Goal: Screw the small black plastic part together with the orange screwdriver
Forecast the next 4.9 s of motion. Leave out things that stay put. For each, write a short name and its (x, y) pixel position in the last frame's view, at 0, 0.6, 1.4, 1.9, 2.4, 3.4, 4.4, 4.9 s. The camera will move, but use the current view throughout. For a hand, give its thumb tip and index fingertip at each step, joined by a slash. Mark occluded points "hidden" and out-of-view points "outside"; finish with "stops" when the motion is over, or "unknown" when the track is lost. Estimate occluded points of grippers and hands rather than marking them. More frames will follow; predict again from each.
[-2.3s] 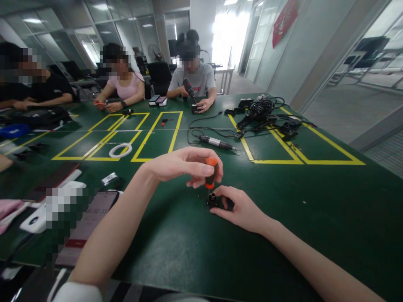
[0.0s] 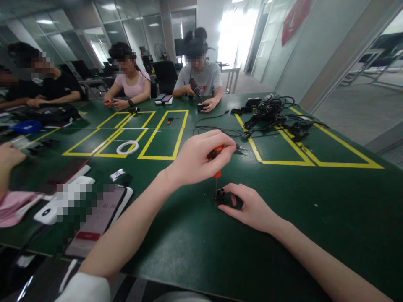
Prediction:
orange and black screwdriver: (218, 166) (222, 172) (225, 173) (224, 175) (222, 172) (222, 167) stops
left hand: (234, 152)/(233, 156) (230, 161)/(250, 156) (233, 164)/(244, 163) (231, 170)/(241, 165) (226, 165)/(241, 162) (236, 166)/(243, 167) (227, 149)/(224, 155) (224, 144)/(227, 156)

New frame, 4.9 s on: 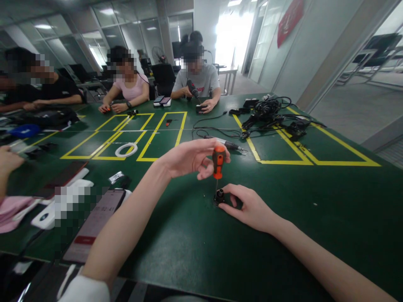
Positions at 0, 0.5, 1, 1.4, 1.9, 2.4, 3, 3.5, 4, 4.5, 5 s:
orange and black screwdriver: (218, 167) (217, 172) (219, 171) (224, 174) (219, 172) (220, 170) (219, 170) (220, 171) (220, 169) (218, 170) (218, 172)
left hand: (222, 145)/(225, 157) (223, 157)/(227, 162) (227, 154)/(231, 160) (232, 162)/(243, 158) (227, 158)/(238, 141) (226, 152)/(234, 143) (226, 156)/(237, 132) (227, 155)/(235, 145) (226, 147)/(228, 156) (226, 150)/(225, 156) (228, 151)/(226, 162)

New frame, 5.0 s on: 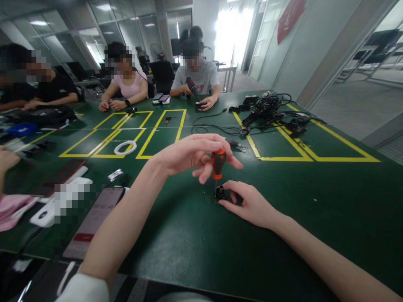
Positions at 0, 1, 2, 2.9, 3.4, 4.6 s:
left hand: (228, 146)/(227, 157) (228, 144)/(233, 154) (234, 154)/(236, 149) (228, 135)/(228, 150) (233, 141)/(231, 156) (230, 159)/(230, 157)

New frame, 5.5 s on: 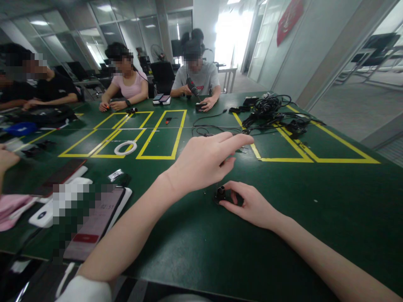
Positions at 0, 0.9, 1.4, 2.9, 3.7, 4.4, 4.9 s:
orange and black screwdriver: (221, 165) (220, 162) (218, 162) (224, 167) (225, 169) (224, 170) (227, 171)
left hand: (228, 154)/(248, 145) (223, 156)/(238, 154) (220, 157)/(240, 149) (229, 146)/(234, 161) (232, 149)/(238, 160) (234, 154)/(243, 150) (234, 153)/(241, 155)

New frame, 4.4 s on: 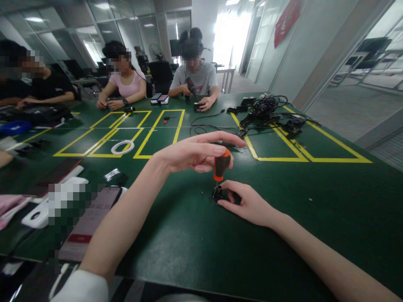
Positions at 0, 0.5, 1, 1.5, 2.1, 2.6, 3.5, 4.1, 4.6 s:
left hand: (230, 153)/(239, 150) (230, 152)/(237, 154) (228, 153)/(230, 158) (230, 141)/(233, 156) (229, 137)/(230, 150) (229, 140)/(229, 152) (229, 140)/(229, 143) (229, 141)/(229, 149) (231, 142)/(227, 153)

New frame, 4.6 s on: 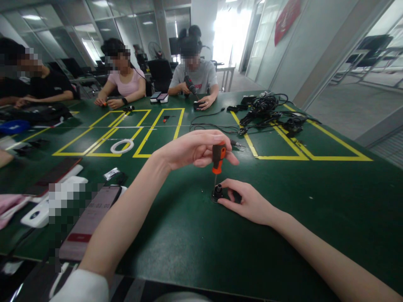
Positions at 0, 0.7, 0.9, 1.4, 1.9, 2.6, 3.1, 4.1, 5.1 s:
left hand: (232, 140)/(227, 151) (233, 144)/(227, 156) (229, 133)/(227, 153) (231, 147)/(232, 154) (231, 141)/(237, 147) (231, 140)/(226, 150) (226, 131)/(226, 152) (226, 133)/(226, 155) (230, 138)/(226, 147)

